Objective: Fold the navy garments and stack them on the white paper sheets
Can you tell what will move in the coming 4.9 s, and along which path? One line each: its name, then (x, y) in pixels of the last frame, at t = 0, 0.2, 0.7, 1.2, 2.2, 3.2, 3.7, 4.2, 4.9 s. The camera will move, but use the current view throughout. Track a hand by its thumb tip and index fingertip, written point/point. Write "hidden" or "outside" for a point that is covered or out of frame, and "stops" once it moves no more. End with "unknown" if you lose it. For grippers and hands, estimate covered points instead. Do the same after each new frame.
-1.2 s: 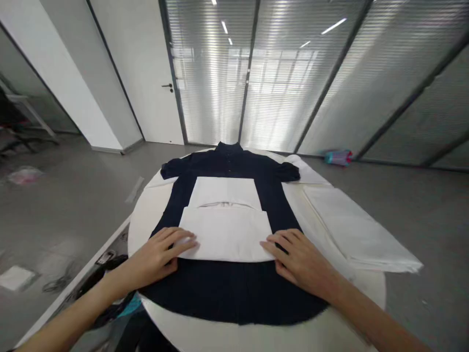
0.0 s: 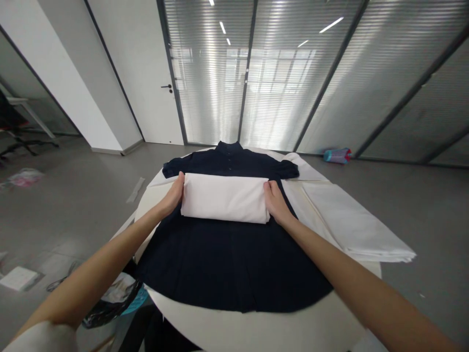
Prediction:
folded white garment: (225, 198) (226, 201) (222, 230) (222, 231) (225, 196) (226, 201) (226, 201) (226, 202) (232, 176)
right hand: (265, 181)/(264, 189) (256, 197)/(255, 202) (266, 232)/(250, 225) (266, 233)/(251, 227) (261, 203)/(265, 185) (216, 188)/(221, 181) (232, 187)/(242, 181) (239, 187)/(240, 188) (260, 184)/(255, 183)

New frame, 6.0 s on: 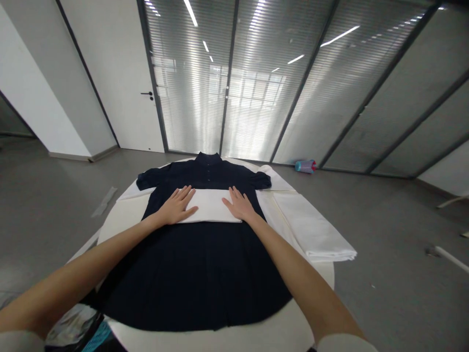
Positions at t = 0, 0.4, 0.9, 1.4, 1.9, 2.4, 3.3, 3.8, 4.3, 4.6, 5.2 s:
folded white garment: (208, 205) (208, 205) (208, 205) (206, 205) (204, 205) (273, 196) (313, 222) stops
left hand: (196, 207)/(195, 189) (203, 205)/(203, 189) (193, 202)/(194, 193) (185, 197)/(176, 199) (181, 206)/(182, 196) (247, 174)/(242, 170) (293, 194)/(287, 192) (312, 203)/(317, 200) (308, 203)/(307, 198) (241, 206)/(245, 201) (177, 186)/(172, 177)
right hand: (223, 197)/(230, 187) (206, 194)/(213, 185) (217, 188)/(219, 191) (223, 194)/(230, 196) (232, 202)/(233, 198) (305, 210)/(308, 198) (334, 247)/(350, 242) (312, 209)/(315, 202) (308, 215)/(315, 206) (307, 208)/(312, 203) (233, 177)/(237, 173)

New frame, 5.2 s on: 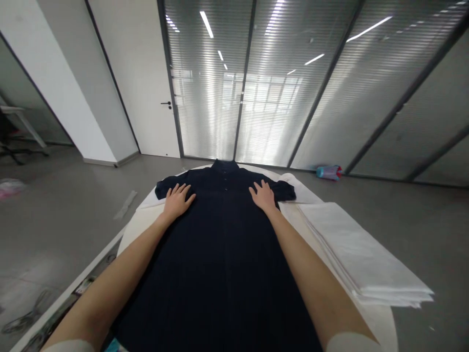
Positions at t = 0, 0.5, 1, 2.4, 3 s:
navy short-sleeved dress: (220, 249) (220, 249) hidden (220, 241) (220, 240)
left hand: (193, 196)/(189, 187) (177, 191)/(170, 187) unknown
right hand: (252, 187)/(256, 183) (267, 194)/(274, 191) (264, 194)/(264, 193) (258, 196)/(257, 195) (258, 196)/(256, 195)

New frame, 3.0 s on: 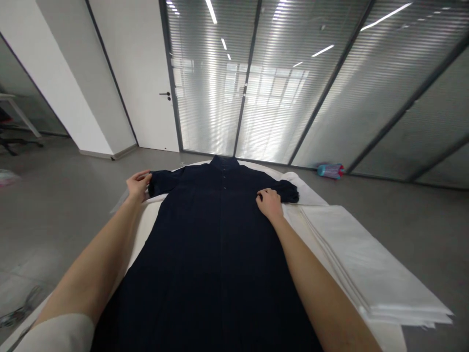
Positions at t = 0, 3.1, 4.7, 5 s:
right hand: (259, 196)/(258, 195) (294, 190)/(298, 189) (289, 194)/(295, 191) (288, 184)/(293, 173)

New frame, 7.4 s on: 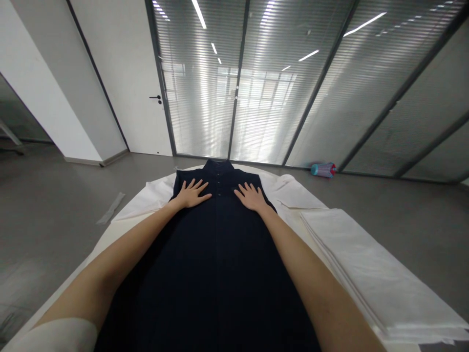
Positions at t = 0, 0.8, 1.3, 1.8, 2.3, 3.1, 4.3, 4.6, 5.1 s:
navy short-sleeved dress: (216, 252) (216, 252) (216, 252) (217, 250) (217, 249) (217, 250) (217, 257) (217, 276) (217, 276)
left hand: (211, 194)/(208, 182) (211, 196)/(208, 183) (209, 193)/(207, 185) (210, 169)/(211, 165) (207, 175)/(216, 172) (212, 179)/(217, 172) (210, 186)/(214, 183) (175, 249)/(189, 240) outside
right hand: (235, 189)/(239, 183) (234, 194)/(240, 186) (234, 193)/(240, 188) (227, 188)/(230, 183) (233, 184)/(237, 169) (219, 182)/(227, 177) (223, 185)/(225, 178) (253, 228)/(245, 217) outside

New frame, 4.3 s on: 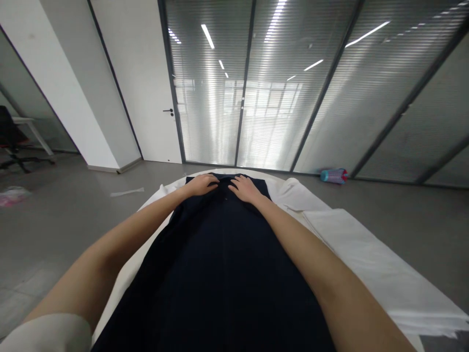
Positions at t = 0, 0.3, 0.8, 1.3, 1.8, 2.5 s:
navy short-sleeved dress: (224, 254) (223, 267) (223, 267) (223, 268) (221, 255) (218, 268)
left hand: (217, 187)/(221, 184) (187, 237)/(199, 231) outside outside outside outside
right hand: (229, 187)/(230, 181) (256, 222)/(249, 213) outside outside/(346, 350) outside/(350, 328) (297, 232)/(292, 230)

